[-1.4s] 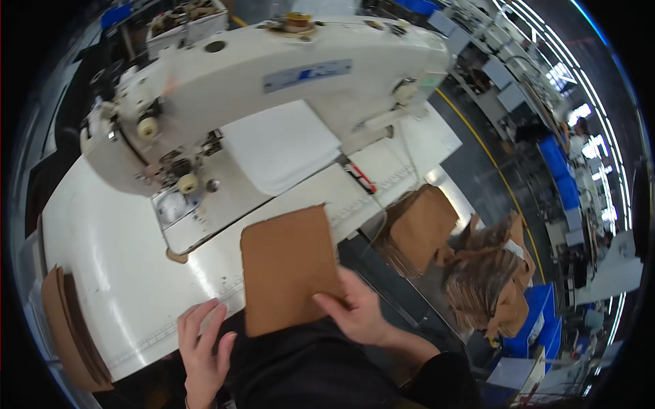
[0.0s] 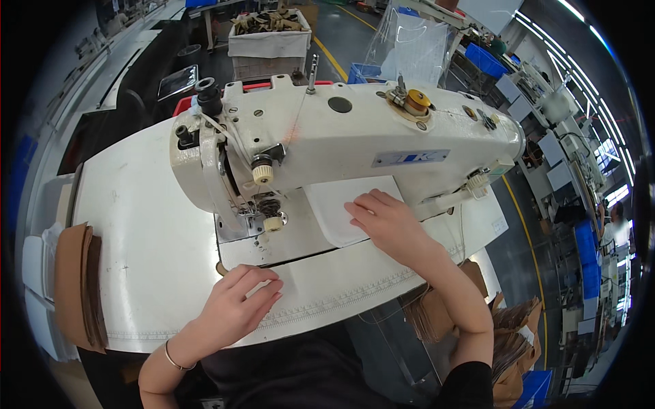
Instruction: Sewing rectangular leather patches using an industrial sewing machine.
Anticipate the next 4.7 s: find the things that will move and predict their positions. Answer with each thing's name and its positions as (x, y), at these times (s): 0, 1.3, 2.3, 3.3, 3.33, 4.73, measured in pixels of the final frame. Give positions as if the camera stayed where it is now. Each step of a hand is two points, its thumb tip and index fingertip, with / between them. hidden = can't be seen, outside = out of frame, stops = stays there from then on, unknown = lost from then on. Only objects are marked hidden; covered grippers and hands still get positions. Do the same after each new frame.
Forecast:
brown leather patch: (71, 284) (71, 284) (69, 279) (183, 329) (186, 318) (228, 312)
thin white lining sheet: (350, 210) (327, 297) (175, 288) (204, 289) (204, 289) hidden
left hand: (275, 298)/(278, 286) (315, 287)/(326, 259) (71, 303)/(66, 297) (144, 260)/(142, 260) (156, 246)/(154, 245) (227, 265)/(223, 262)
right hand: (365, 222)/(359, 215) (343, 354)/(349, 345) (188, 345)/(176, 314) (240, 392)/(233, 386) (241, 382)/(232, 379) (250, 274)/(254, 276)

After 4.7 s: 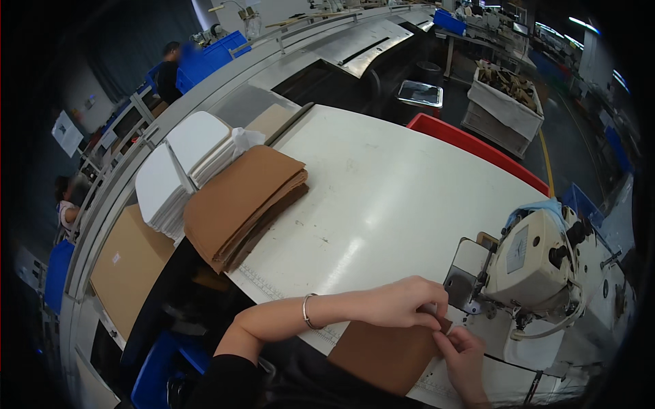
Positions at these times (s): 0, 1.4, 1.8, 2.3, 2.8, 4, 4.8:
brown leather patch: (389, 348) (448, 335) (454, 333) (438, 337) (436, 340) (455, 323) (422, 349)
right hand: (436, 335)/(435, 338) (431, 339)/(428, 331) (430, 338)/(428, 333) (434, 344)/(437, 332) (441, 354)/(438, 341) (462, 330)/(459, 316) (403, 404)/(396, 388)

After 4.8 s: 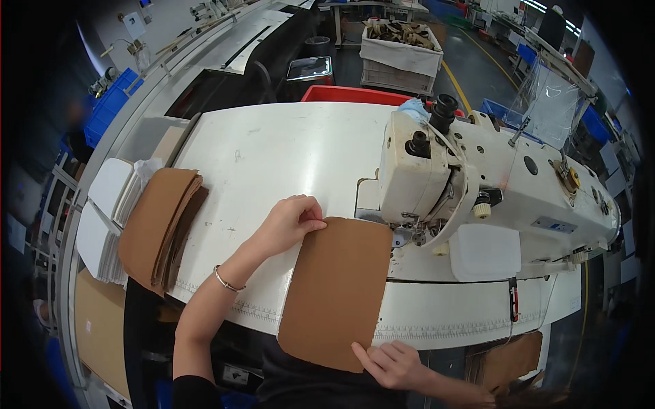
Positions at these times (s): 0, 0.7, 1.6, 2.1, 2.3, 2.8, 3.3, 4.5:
brown leather patch: (336, 294) (337, 291) (339, 294) (341, 296) (341, 297) (341, 298) (339, 295) (340, 281)
left hand: (322, 223)/(315, 220) (319, 216)/(313, 216) (335, 371)/(343, 376) (331, 373)/(334, 375) (329, 378)/(331, 377) (329, 383)/(330, 381) (329, 384)/(331, 384) (372, 304)/(380, 277)
right hand: (376, 358)/(358, 345) (374, 361)/(355, 349) (360, 367)/(357, 355) (358, 366)/(356, 358) (369, 368)/(359, 353) (372, 374)/(362, 366) (367, 387)/(366, 376) (382, 382)/(370, 359)

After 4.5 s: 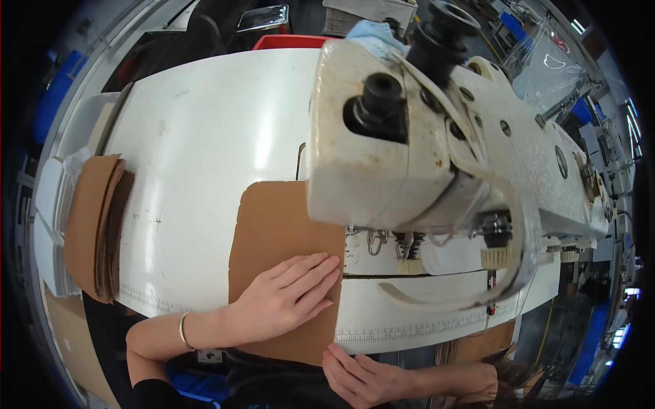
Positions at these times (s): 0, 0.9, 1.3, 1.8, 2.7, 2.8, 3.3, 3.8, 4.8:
brown leather patch: (285, 274) (267, 175) (245, 223) (263, 141) (255, 170) (257, 165) (261, 253) (259, 250) (228, 191)
left hand: (324, 303)/(332, 272) (306, 267)/(328, 244) (297, 277)/(326, 257) (295, 226)/(305, 222) (302, 162)/(312, 139) (279, 165)/(282, 136) (229, 251)/(233, 207) (299, 314)/(327, 300) (292, 241)/(321, 233)
right hand: (345, 382)/(329, 361) (363, 258)/(348, 247) (372, 267)/(357, 252) (360, 262)/(359, 253) (352, 253)/(361, 255) (358, 259)/(368, 259) (365, 312)/(346, 297) (356, 316)/(346, 302) (366, 262)/(358, 246)

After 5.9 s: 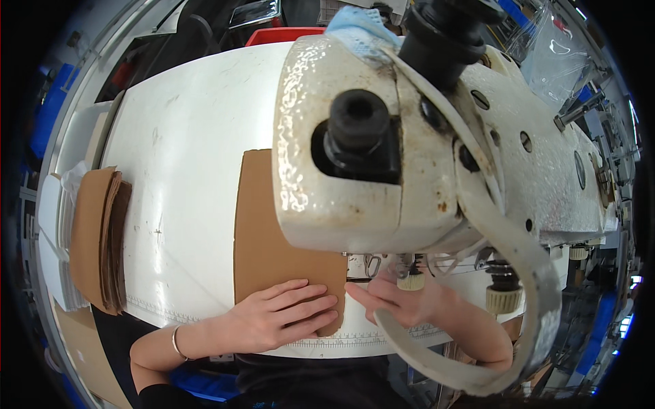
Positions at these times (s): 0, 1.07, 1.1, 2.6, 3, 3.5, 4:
brown leather patch: (281, 256) (233, 160) (231, 160) (253, 172) (256, 170) (299, 334) (506, 343)
left hand: (309, 331)/(331, 309) (294, 245)/(316, 234) (295, 245)/(315, 235) (299, 221)/(318, 210) (259, 164)/(269, 140) (276, 355)/(267, 327) (281, 316)/(295, 297)
right hand: (369, 295)/(364, 288) (377, 250)/(383, 247) (377, 249)/(380, 245) (370, 265)/(361, 248) (359, 264)/(354, 251) (299, 360)/(297, 336) (505, 356)/(519, 352)

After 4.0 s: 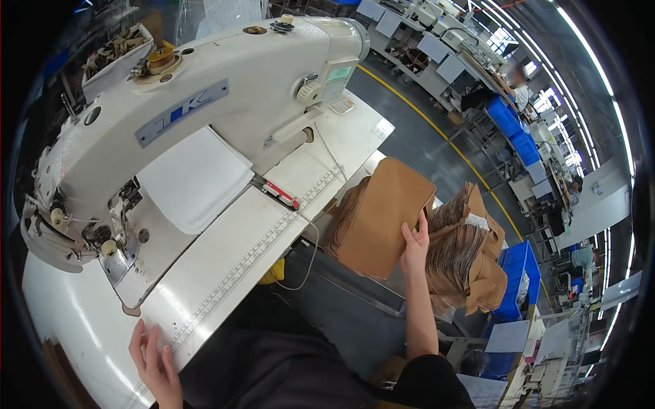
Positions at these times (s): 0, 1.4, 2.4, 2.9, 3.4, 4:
brown leather patch: (387, 217) (359, 224) stops
brown leather patch: hidden hidden hidden hidden (92, 391) outside
thin white lining sheet: (194, 179) (190, 194) (173, 338) (141, 331) stops
left hand: (161, 350)/(154, 330) (195, 246)/(188, 216) (167, 363)/(151, 344) unknown
right hand: (404, 225)/(419, 209) (200, 193)/(201, 191) (203, 368)/(170, 342) (153, 352)/(119, 330) (90, 390)/(103, 394) outside

